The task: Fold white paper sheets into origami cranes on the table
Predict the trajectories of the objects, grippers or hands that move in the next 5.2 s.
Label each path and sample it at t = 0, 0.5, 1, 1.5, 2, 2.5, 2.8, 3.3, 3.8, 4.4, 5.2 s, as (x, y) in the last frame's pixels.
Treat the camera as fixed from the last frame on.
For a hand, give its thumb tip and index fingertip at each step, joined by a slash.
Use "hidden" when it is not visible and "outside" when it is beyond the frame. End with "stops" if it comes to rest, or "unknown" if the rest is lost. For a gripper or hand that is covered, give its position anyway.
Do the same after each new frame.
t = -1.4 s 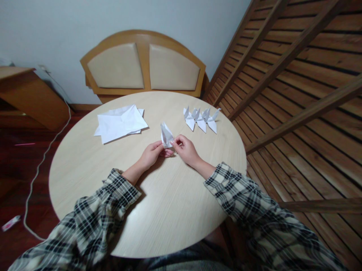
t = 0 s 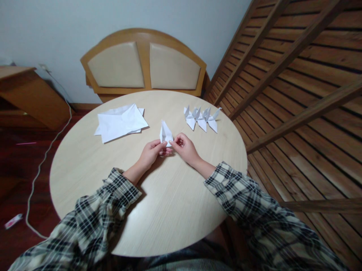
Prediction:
partly folded white paper crane: (166, 135) (166, 135) (167, 137) (167, 138) (171, 143) (171, 146) (172, 148) (174, 155) (172, 141) (165, 135) (168, 137)
left hand: (168, 143)/(169, 147) (169, 143)/(170, 147) (168, 140)/(169, 150) (167, 141)/(167, 150) (171, 146)/(172, 156) (170, 146)/(167, 157) (172, 147)/(168, 159) (175, 153)/(166, 164) (173, 147)/(171, 153) (163, 138)/(166, 144) (167, 144)/(164, 145)
right hand: (170, 142)/(175, 144) (168, 145)/(175, 150) (167, 146)/(171, 152) (167, 146)/(169, 153) (171, 141)/(171, 148) (170, 143)/(172, 149) (169, 143)/(171, 150) (174, 138)/(180, 149) (185, 128)/(181, 142) (168, 145)/(170, 147) (171, 145)/(174, 148)

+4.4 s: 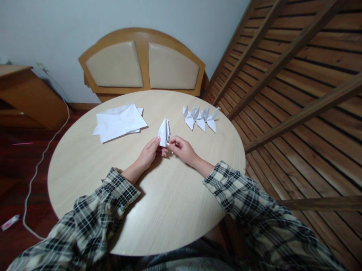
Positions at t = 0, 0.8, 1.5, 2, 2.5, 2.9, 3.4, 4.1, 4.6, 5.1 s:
left hand: (162, 138)/(165, 144) (166, 143)/(163, 144) (169, 145)/(165, 145) (169, 144)/(164, 144) (166, 142)/(165, 143) (164, 140)/(164, 142) (166, 141)/(164, 143) (164, 141)/(160, 137) (166, 142)/(166, 143) (165, 141)/(163, 146)
right hand: (167, 145)/(169, 146) (170, 145)/(173, 148) (170, 145)/(171, 146) (170, 144)/(171, 144) (170, 142)/(170, 140) (168, 142)/(168, 140) (169, 141)/(170, 140) (170, 141)/(173, 135) (169, 143)/(171, 139) (168, 145)/(170, 142)

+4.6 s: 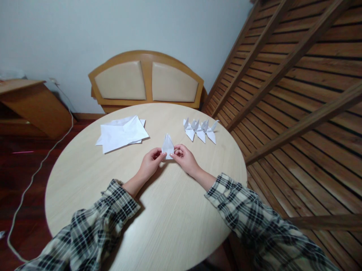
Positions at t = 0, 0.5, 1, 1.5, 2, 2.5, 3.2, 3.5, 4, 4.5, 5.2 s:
partly folded white paper crane: (167, 148) (167, 150) (165, 157) (168, 164) (168, 170) (177, 155) (170, 146) (170, 146) (169, 145) (168, 146) (168, 148)
left hand: (167, 154)/(166, 154) (166, 152)/(164, 158) (166, 150)/(163, 159) (170, 153)/(168, 161) (171, 157)/(167, 165) (175, 163)/(175, 164) (170, 154)/(170, 155) (171, 154)/(170, 157) (170, 154)/(170, 155) (170, 154)/(171, 154) (168, 154)/(170, 151)
right hand: (170, 155)/(172, 150) (169, 156)/(171, 153) (165, 161)/(170, 161) (167, 157)/(168, 162) (168, 155)/(173, 162) (180, 142)/(183, 151) (175, 150)/(177, 144) (174, 151)/(175, 145) (173, 153)/(170, 149) (174, 152)/(169, 150) (174, 153)/(168, 152)

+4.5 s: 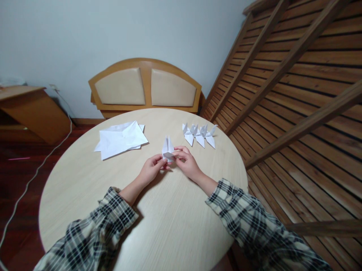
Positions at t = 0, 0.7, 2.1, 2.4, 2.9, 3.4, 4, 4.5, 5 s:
right hand: (173, 158)/(168, 156) (174, 159)/(167, 158) (170, 160)/(168, 158) (169, 160)/(168, 158) (172, 160)/(166, 159) (172, 160)/(166, 160) (173, 155)/(173, 148) (171, 156)/(172, 158) (171, 156)/(175, 159)

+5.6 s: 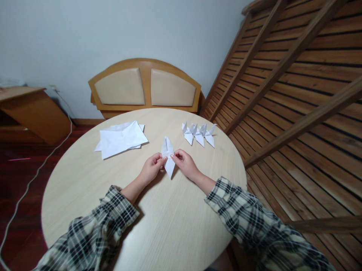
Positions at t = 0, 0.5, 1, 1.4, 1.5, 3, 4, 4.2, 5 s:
left hand: (169, 158)/(165, 163) (170, 160)/(165, 164) (170, 158)/(167, 161) (165, 155)/(163, 151) (164, 156)/(161, 150) (169, 158)/(167, 158) (170, 161)/(171, 158) (170, 161)/(171, 159) (170, 160)/(170, 162)

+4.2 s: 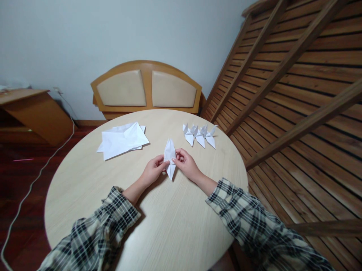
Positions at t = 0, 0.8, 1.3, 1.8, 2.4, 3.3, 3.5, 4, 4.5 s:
right hand: (171, 160)/(172, 154) (171, 160)/(170, 159) (173, 159)/(167, 159) (174, 160)/(168, 160) (173, 160)/(168, 161) (171, 157)/(176, 163) stops

